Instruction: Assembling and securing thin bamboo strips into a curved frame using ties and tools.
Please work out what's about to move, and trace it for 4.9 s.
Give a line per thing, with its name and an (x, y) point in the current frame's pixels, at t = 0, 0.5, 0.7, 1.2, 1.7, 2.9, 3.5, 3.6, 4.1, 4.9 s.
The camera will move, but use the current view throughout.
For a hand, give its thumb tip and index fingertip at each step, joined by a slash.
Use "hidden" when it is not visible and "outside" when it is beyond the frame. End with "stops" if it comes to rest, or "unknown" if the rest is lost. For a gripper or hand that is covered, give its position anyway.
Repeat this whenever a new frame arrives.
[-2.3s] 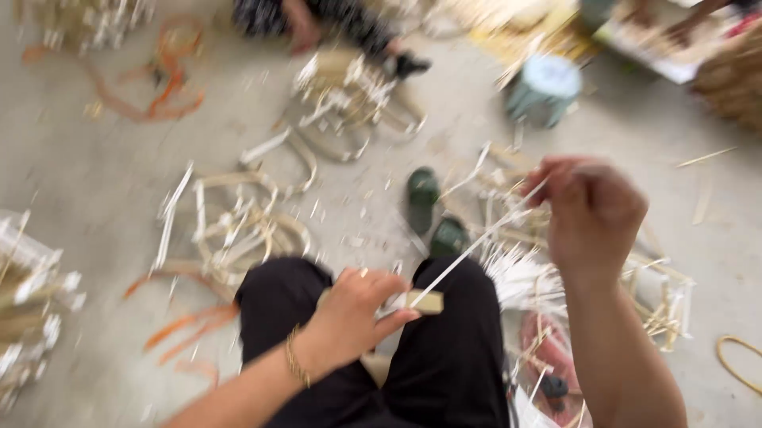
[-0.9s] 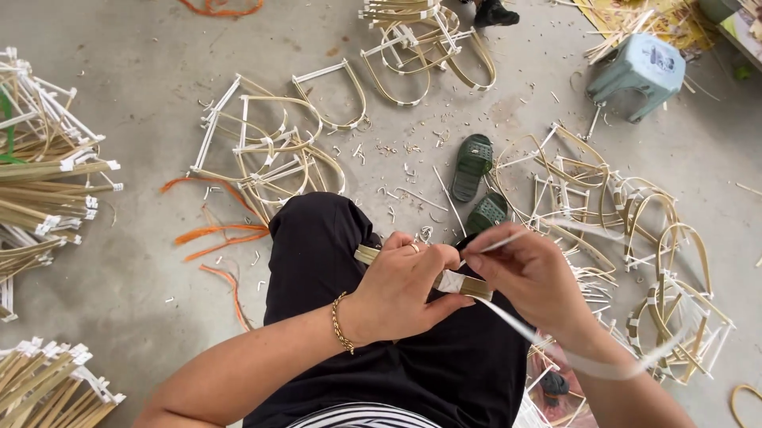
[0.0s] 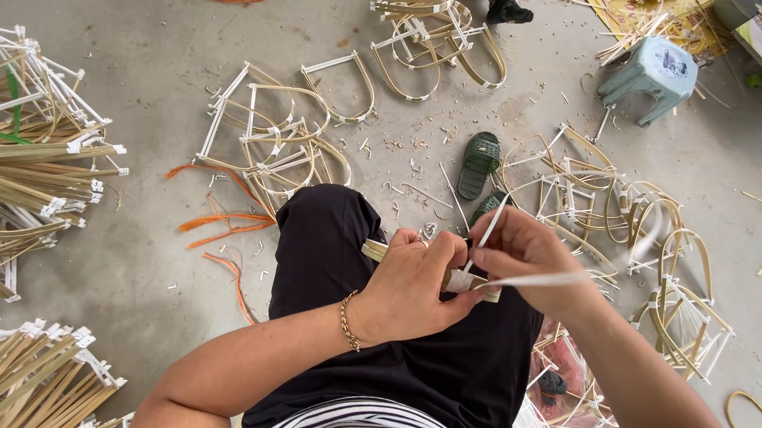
curved bamboo frame with white crossbars: (443, 277) (442, 276) (442, 274) (441, 272) (440, 269) (449, 257) (436, 268) (434, 270) (437, 266) (445, 262)
white plastic tie strip: (554, 277) (572, 298) (565, 246) (539, 292) (473, 196) (463, 172) (452, 262) (447, 267) (449, 273) (438, 334)
left hand: (483, 305)/(459, 262) (475, 295)/(454, 256) (471, 292)/(450, 254) (466, 288)/(451, 249) (465, 274)/(447, 236) (465, 257)/(442, 223) (461, 282)/(436, 248) (460, 284)/(435, 250) (463, 280)/(440, 248) (458, 249)/(439, 226)
right hand: (471, 268)/(467, 248) (464, 267)/(461, 245) (463, 261)/(462, 238) (462, 265)/(454, 234) (464, 257)/(458, 222) (446, 278)/(449, 271) (476, 214)/(466, 194) (476, 218)/(464, 208) (483, 192)/(487, 211) (448, 327)/(447, 317)

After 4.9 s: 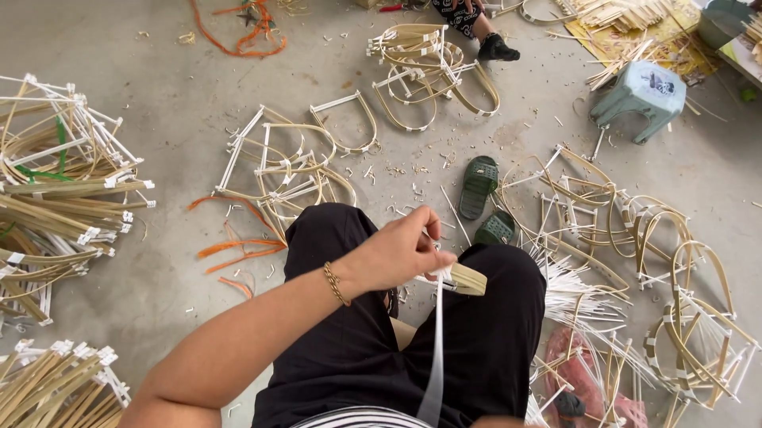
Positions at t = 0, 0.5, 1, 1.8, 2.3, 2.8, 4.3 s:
curved bamboo frame with white crossbars: (443, 275) (449, 274) (448, 265) (469, 270) (456, 288) (478, 270) (406, 236)
white plastic tie strip: (438, 345) (390, 341) (504, 329) (563, 349) (430, 339) (545, 258) (543, 238)
left hand: (454, 261)/(436, 241) (456, 274)/(442, 248) (448, 273)/(437, 258) (464, 278)/(472, 249) (450, 303)/(466, 273) (462, 263)/(492, 249) (398, 251)/(406, 248)
right hand: (446, 336)/(443, 325) (434, 304)/(430, 299) (480, 263)/(473, 262) (532, 314)/(533, 300) (484, 318)/(490, 313) (541, 293)/(527, 262) (665, 282)/(643, 286)

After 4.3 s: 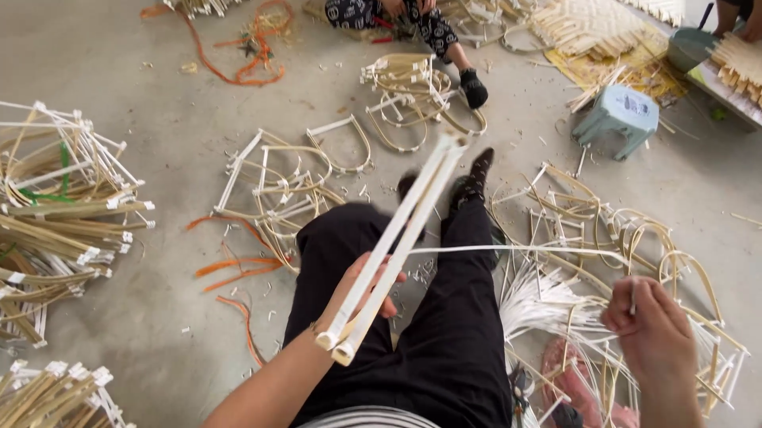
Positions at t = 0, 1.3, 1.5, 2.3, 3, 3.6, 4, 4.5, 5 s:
curved bamboo frame with white crossbars: (393, 250) (508, 322) (503, 314) (489, 313) (477, 311) (500, 334) (489, 323) (495, 333) (495, 339)
white plastic tie strip: (524, 248) (467, 315) (438, 297) (412, 282) (447, 307) (429, 313) (447, 328) (437, 314) (435, 305)
left hand: (385, 265)/(393, 261) (425, 304)/(432, 307) (424, 302)/(430, 305) (425, 306)/(428, 310) (422, 307)/(426, 311) stops
right hand: (636, 287)/(617, 292) (433, 308)/(432, 299) (432, 310)/(429, 299) (440, 314)/(437, 302) (497, 294)/(490, 292) (437, 305)/(441, 299) (481, 327)/(488, 318) (452, 291)/(455, 284) (441, 299)/(441, 293)

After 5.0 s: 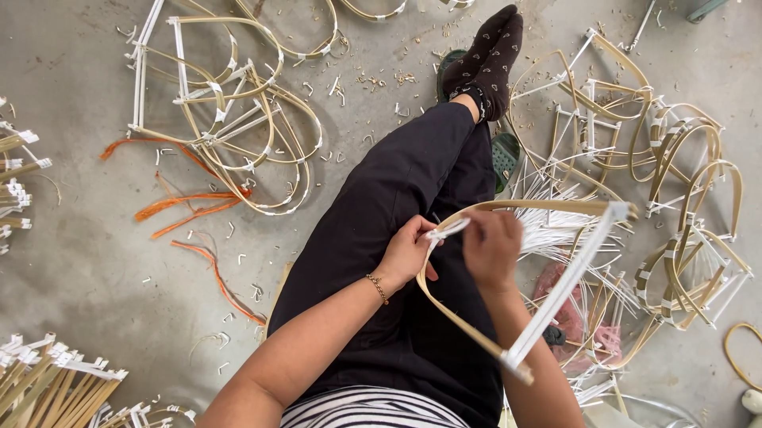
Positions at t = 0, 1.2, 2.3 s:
curved bamboo frame with white crossbars: (514, 271) (398, 305) (387, 246)
white plastic tie strip: (448, 231) (469, 256) (467, 269)
left hand: (432, 232)/(438, 233) (435, 250)/(446, 253) (432, 233)/(438, 239)
right hand: (457, 223)/(458, 218) (482, 274)/(488, 242) (460, 309)/(465, 313)

